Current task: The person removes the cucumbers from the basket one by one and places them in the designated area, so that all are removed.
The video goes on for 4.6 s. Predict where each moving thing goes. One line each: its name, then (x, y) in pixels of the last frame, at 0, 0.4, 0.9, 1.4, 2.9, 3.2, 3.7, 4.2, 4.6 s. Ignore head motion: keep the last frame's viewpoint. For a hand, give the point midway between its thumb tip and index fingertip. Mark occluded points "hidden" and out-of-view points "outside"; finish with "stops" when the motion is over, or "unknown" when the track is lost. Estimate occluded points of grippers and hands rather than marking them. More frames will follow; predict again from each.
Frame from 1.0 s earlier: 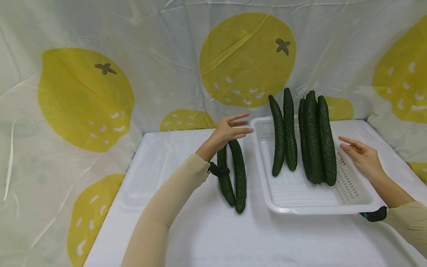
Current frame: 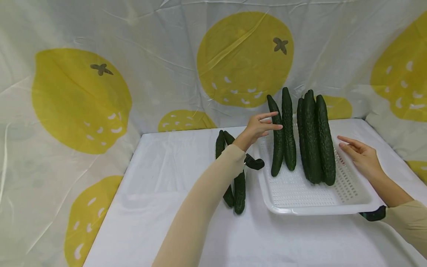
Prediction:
slender curved green cucumber: (278, 135) (278, 135) (278, 135) (279, 135) (281, 132) (280, 132) (278, 133) (272, 136) (261, 140)
left hand: (276, 119) (279, 119) (280, 122) (279, 124) (280, 116) (278, 115) (277, 115) (270, 119) (259, 121)

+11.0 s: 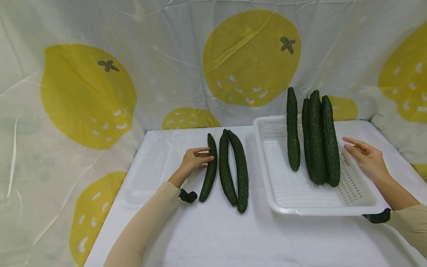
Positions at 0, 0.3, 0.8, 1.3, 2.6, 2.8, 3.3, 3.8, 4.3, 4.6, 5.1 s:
left hand: (207, 153) (207, 142) (229, 125) (263, 119) (314, 125) (314, 126) (315, 126) (319, 129) (319, 129) (319, 129) (323, 126)

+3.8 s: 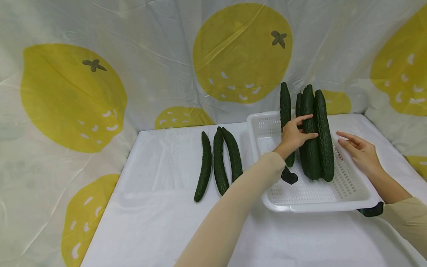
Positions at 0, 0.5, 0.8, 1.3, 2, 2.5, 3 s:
thick straight green cucumber: (310, 132) (310, 132) (310, 132) (314, 132) (315, 124) (313, 122) (301, 127)
left hand: (313, 125) (312, 125) (313, 125) (317, 122) (316, 112) (312, 107) (298, 110)

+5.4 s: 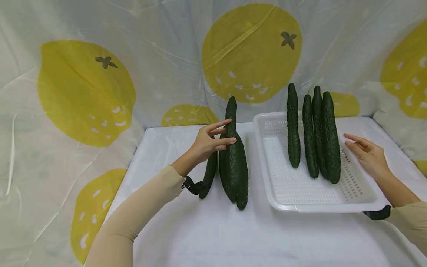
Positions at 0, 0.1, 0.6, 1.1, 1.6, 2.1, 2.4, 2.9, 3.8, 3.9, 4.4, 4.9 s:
thick straight green cucumber: (232, 145) (229, 146) (220, 149) (210, 153) (198, 155) (192, 156) (191, 159) (194, 162) (196, 164) stops
left hand: (228, 129) (226, 130) (215, 134) (204, 138) (194, 141) (188, 144) (188, 146) (191, 149) (194, 151) (194, 151) (194, 152) (192, 149)

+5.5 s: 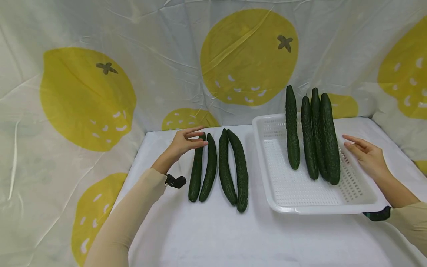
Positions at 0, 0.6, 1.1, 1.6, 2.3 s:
left hand: (201, 135) (230, 118) (256, 111) (284, 110) (311, 118)

